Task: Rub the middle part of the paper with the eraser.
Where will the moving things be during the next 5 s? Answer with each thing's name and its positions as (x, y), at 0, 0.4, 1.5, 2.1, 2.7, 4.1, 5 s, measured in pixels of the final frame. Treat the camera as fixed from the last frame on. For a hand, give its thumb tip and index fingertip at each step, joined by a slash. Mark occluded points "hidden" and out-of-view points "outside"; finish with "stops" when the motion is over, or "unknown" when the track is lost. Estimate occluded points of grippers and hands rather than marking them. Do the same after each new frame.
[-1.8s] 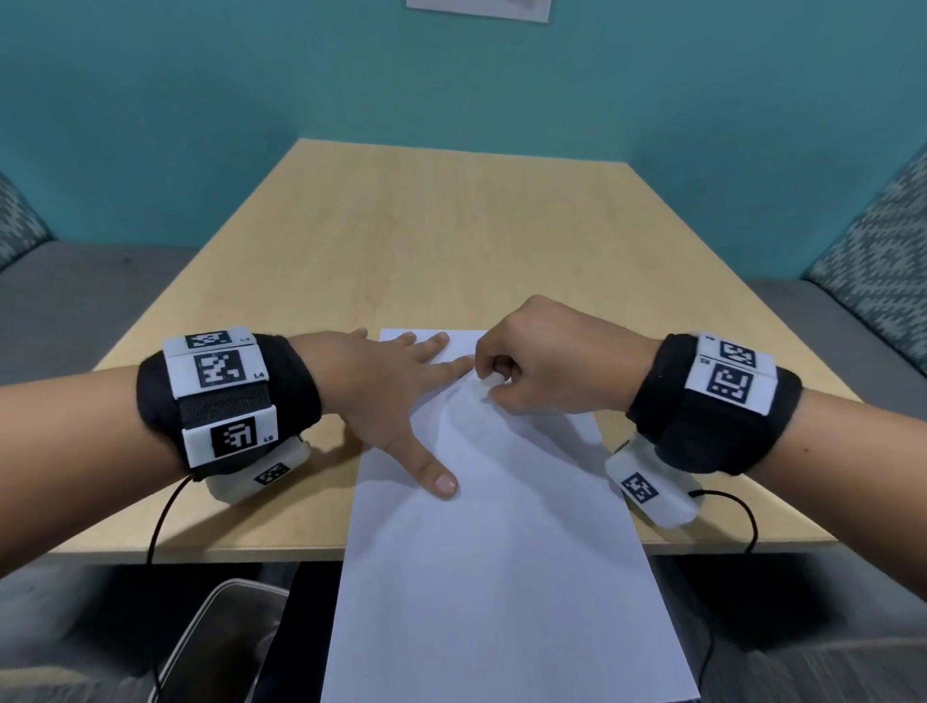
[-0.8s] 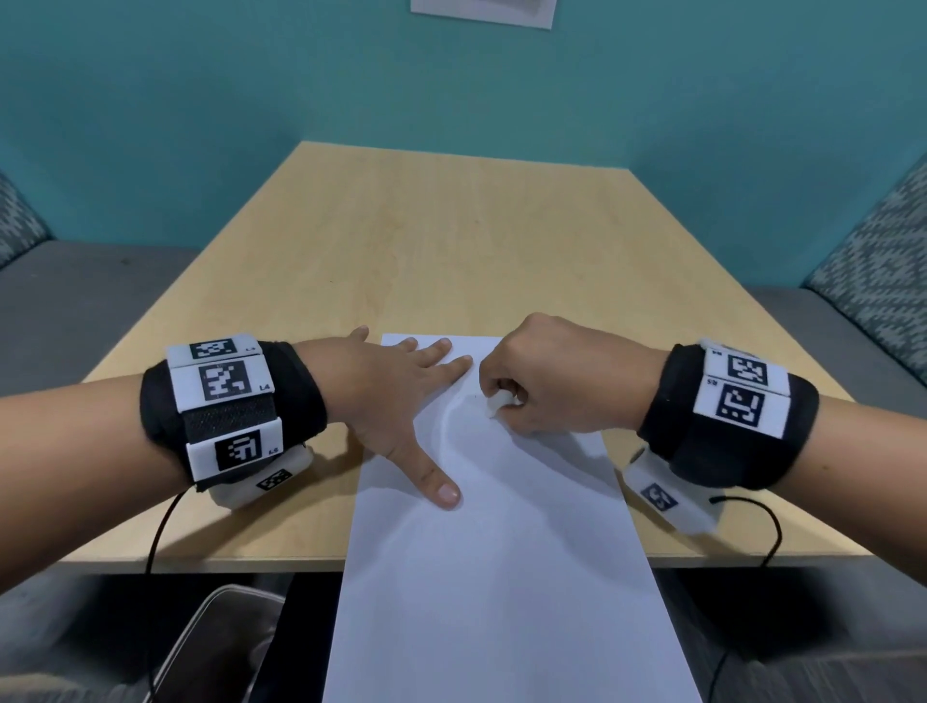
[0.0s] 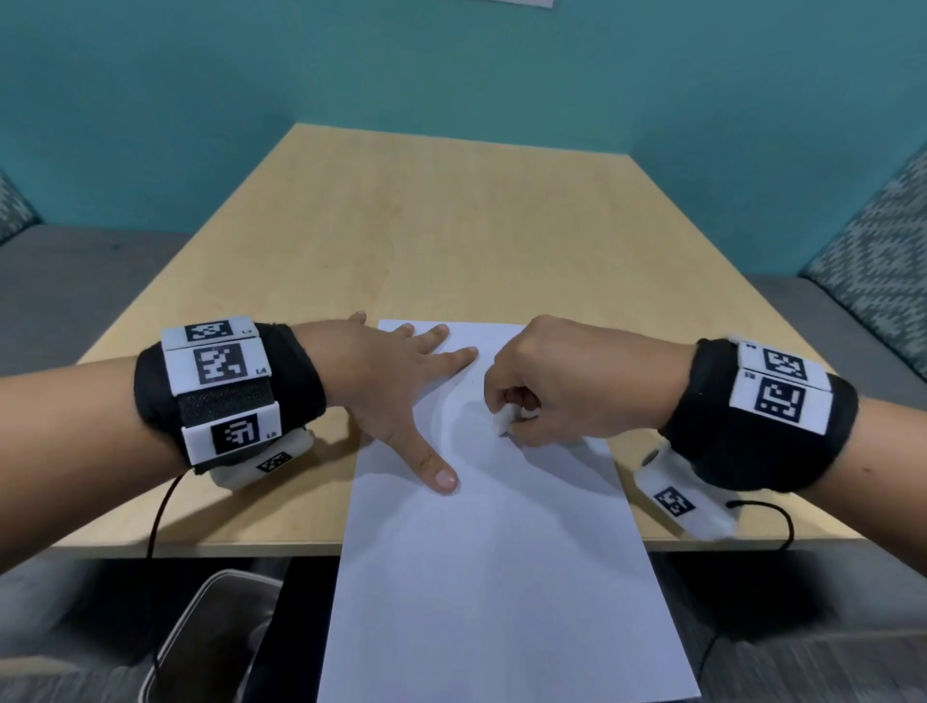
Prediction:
small white eraser: (505, 419) (515, 395) (553, 408) (516, 402) (521, 412) (543, 399) (535, 396)
left hand: (453, 488)/(471, 347) (453, 488)/(471, 345) (477, 485)/(489, 345) (492, 492)/(500, 345) stops
right hand: (514, 422)/(513, 424) (523, 400)/(529, 402) (552, 417)/(554, 406) (529, 407)/(526, 399) (529, 417)/(525, 411) (549, 402)/(556, 410) (543, 406)/(555, 404)

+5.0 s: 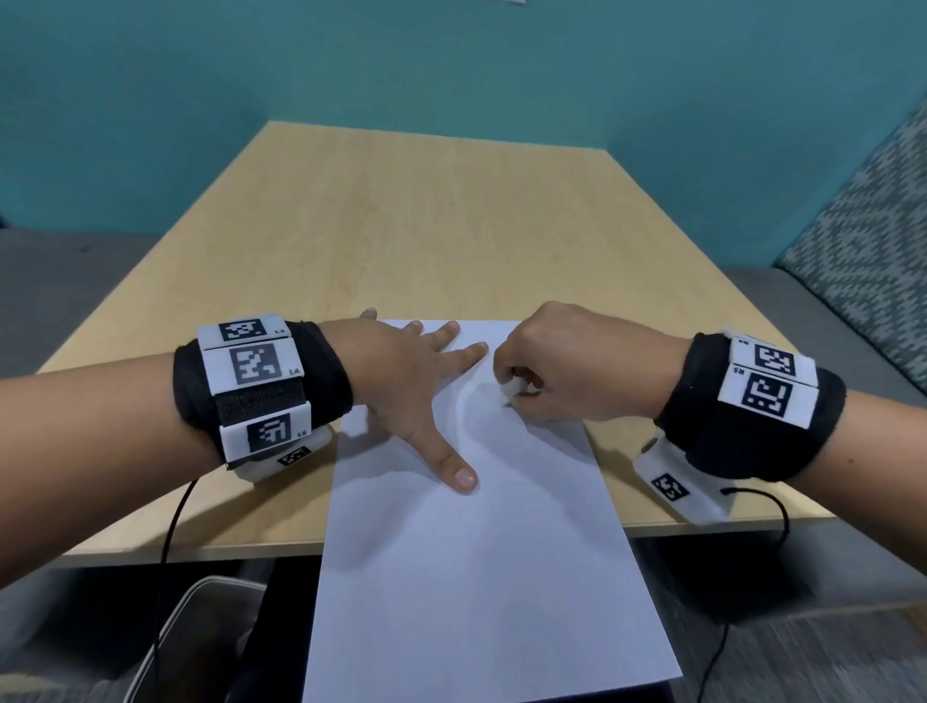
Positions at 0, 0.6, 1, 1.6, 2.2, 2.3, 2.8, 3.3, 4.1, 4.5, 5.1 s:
small white eraser: (511, 388) (544, 408) (527, 378) (524, 389) (523, 402) (532, 382) (516, 392) (562, 418) (541, 416) (531, 393) (532, 408)
left hand: (470, 488)/(483, 342) (469, 487)/(481, 341) (480, 491)/(487, 343) (483, 492)/(496, 342) (483, 492)/(498, 348) (484, 492)/(496, 347) (483, 491)/(489, 342) (505, 492)/(515, 354) (498, 492)/(517, 350) (498, 490)/(508, 342) (497, 487)/(503, 342)
right hand: (520, 399)/(531, 396) (545, 417)/(546, 409) (529, 386)/(533, 383) (532, 395)/(531, 393) (533, 405)/(528, 401) (541, 387)/(541, 387) (527, 391)/(539, 397) (566, 425)/(570, 420) (545, 420)/(539, 414) (540, 399)/(548, 399) (537, 413)/(534, 407)

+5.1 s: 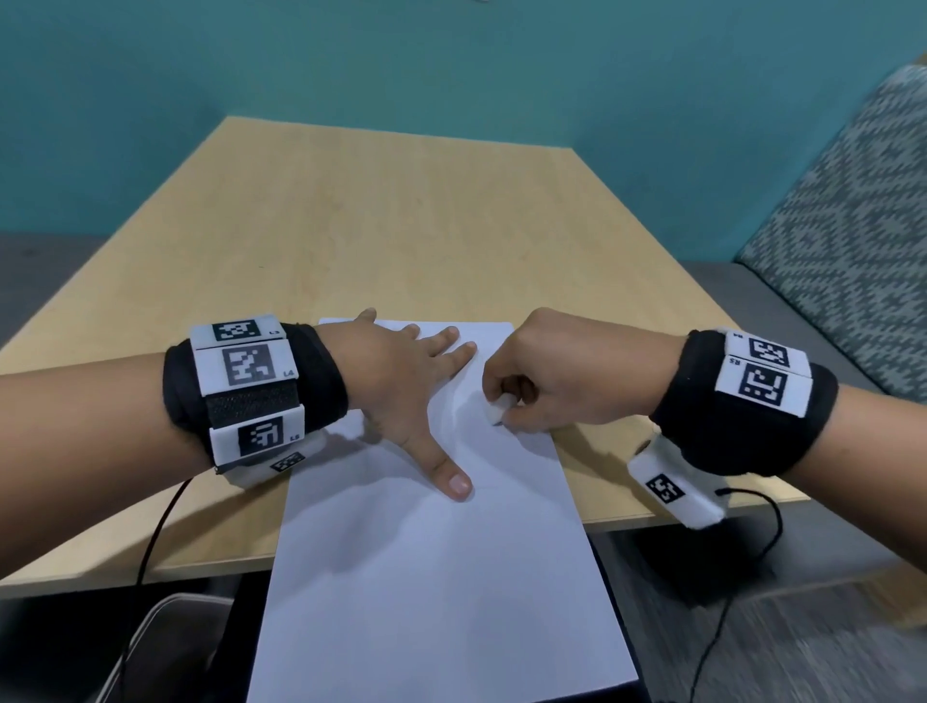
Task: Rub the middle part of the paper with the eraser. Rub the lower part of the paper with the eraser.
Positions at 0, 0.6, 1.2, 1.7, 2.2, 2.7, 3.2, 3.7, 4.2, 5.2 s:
white sheet of paper: (426, 480) (428, 480) (430, 475) (444, 457) stops
small white eraser: (500, 407) (523, 397) (558, 455) (524, 457) (381, 418) (371, 441) (389, 431) (392, 434) (398, 445) (417, 416)
left hand: (466, 489)/(471, 341) (466, 492)/(470, 343) (300, 522)/(357, 365) (347, 510)/(365, 372) (349, 515)/(367, 371) (348, 515)/(366, 379) (349, 515)/(364, 368) (349, 517)/(364, 366) (348, 517)/(363, 365) (389, 528)/(399, 362)
right hand: (505, 413)/(502, 406) (530, 402)/(530, 402) (551, 476)/(533, 454) (524, 468)/(514, 454) (390, 426)/(393, 419) (376, 450)/(377, 443) (396, 436)/(398, 436) (398, 436)/(409, 433) (405, 449)/(404, 448) (424, 425)/(419, 414)

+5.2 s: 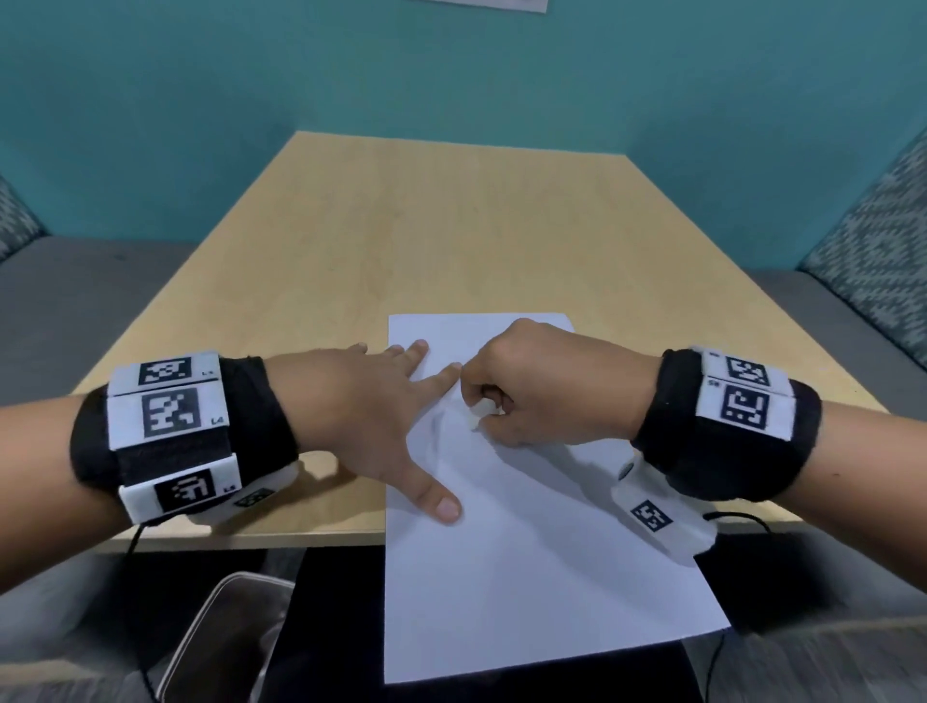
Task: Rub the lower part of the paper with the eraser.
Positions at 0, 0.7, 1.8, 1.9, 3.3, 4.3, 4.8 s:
small white eraser: (482, 412) (490, 420) (503, 432) (512, 408) (494, 426) (530, 414) (517, 412)
left hand: (458, 516)/(463, 360) (455, 517)/(459, 359) (459, 516)/(459, 359) (459, 517)/(459, 360) (437, 520)/(471, 363) (413, 511)/(491, 364) (411, 513)/(489, 363)
right hand: (490, 420)/(484, 409) (496, 431)/(503, 426) (514, 436)/(525, 436) (522, 414)/(531, 414) (504, 433)/(503, 434) (528, 428)/(529, 414) (526, 410)/(529, 415)

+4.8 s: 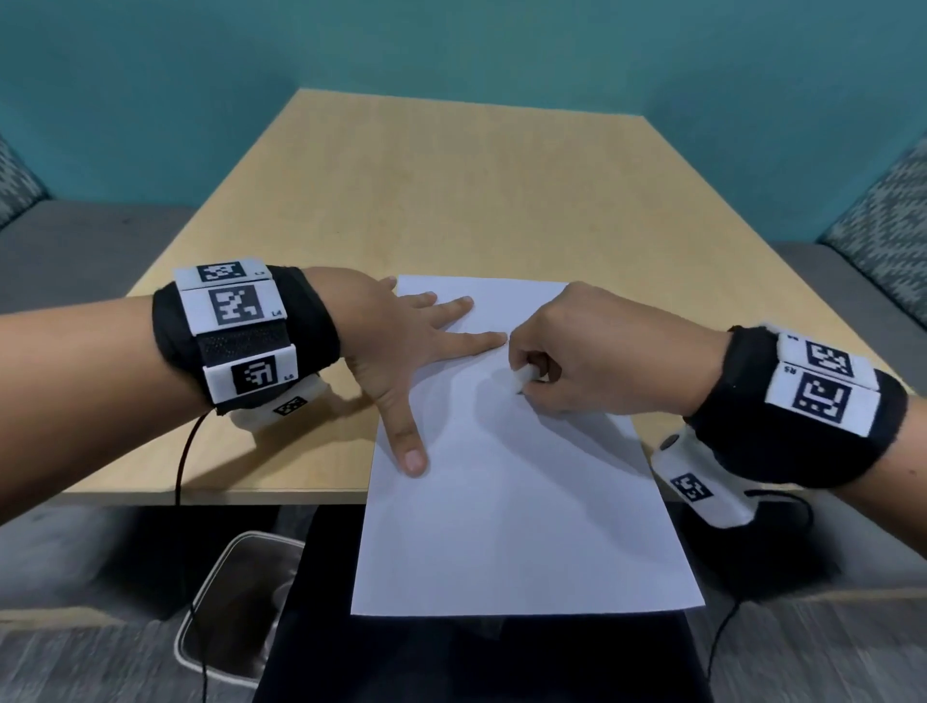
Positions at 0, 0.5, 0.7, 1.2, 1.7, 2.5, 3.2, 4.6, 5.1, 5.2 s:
small white eraser: (524, 377) (508, 398) (503, 382) (564, 388) (527, 389) (530, 402) (542, 395) (584, 393) (559, 383) (554, 399)
left hand: (416, 473)/(496, 328) (416, 473)/(498, 330) (414, 472)/(489, 322) (458, 467)/(511, 328) (460, 469)/(513, 327) (461, 471)/(514, 326) (460, 471)/(513, 324) (459, 472)/(511, 327) (510, 461)/(535, 324) (509, 460)/(536, 325)
right hand: (534, 375)/(537, 380) (524, 401)/(551, 399) (517, 384)/(540, 385) (567, 393)/(570, 389) (535, 391)/(527, 393) (538, 396)/(550, 401) (548, 394)/(548, 394) (580, 394)/(579, 385) (558, 394)/(557, 384) (555, 408)/(554, 394)

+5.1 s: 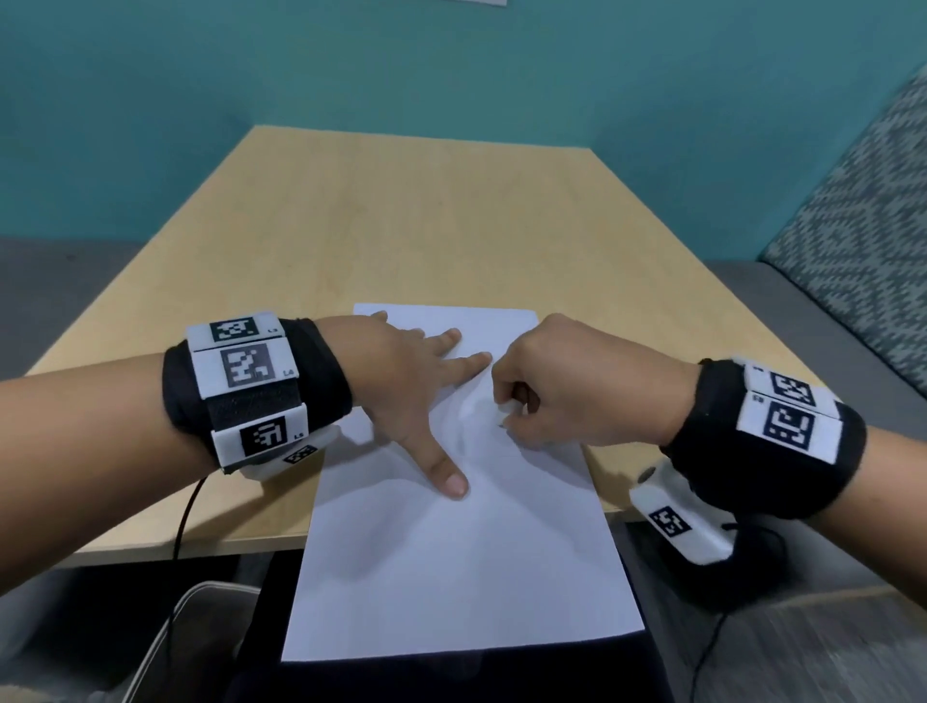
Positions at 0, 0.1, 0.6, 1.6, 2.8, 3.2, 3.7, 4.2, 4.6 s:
small white eraser: (508, 410) (504, 426) (517, 405) (522, 429) (530, 403) (539, 427) (552, 404) stops
left hand: (461, 492)/(487, 352) (461, 491)/(487, 352) (461, 499)/(496, 362) (461, 498)/(497, 360) (496, 490)/(516, 361) (495, 490)/(516, 359) (505, 491)/(525, 361) stops
right hand: (508, 421)/(507, 411) (505, 435)/(505, 421) (523, 419)/(522, 412) (523, 438)/(524, 433) (531, 410)/(526, 400) (544, 429)/(536, 425) (554, 410)/(549, 402) (564, 419)/(554, 414) (565, 412)/(555, 412)

